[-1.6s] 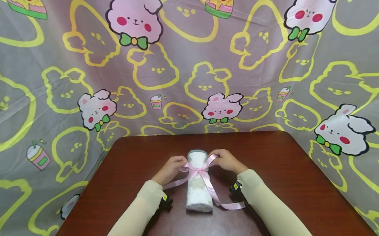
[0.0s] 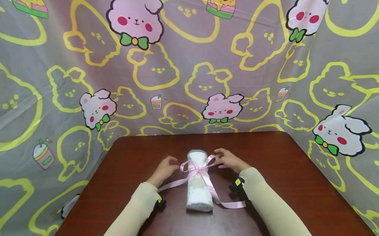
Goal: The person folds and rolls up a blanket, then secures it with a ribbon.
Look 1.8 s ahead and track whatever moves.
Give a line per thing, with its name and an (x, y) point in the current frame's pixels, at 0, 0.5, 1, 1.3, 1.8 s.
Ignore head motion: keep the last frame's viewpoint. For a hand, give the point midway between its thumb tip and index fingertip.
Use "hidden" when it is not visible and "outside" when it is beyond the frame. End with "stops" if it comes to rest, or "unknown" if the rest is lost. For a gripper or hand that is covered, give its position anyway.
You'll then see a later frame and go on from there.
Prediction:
left hand: (178, 165) (182, 182) (189, 202) (192, 200) (193, 195)
right hand: (214, 158) (213, 178) (210, 189) (208, 194) (208, 188)

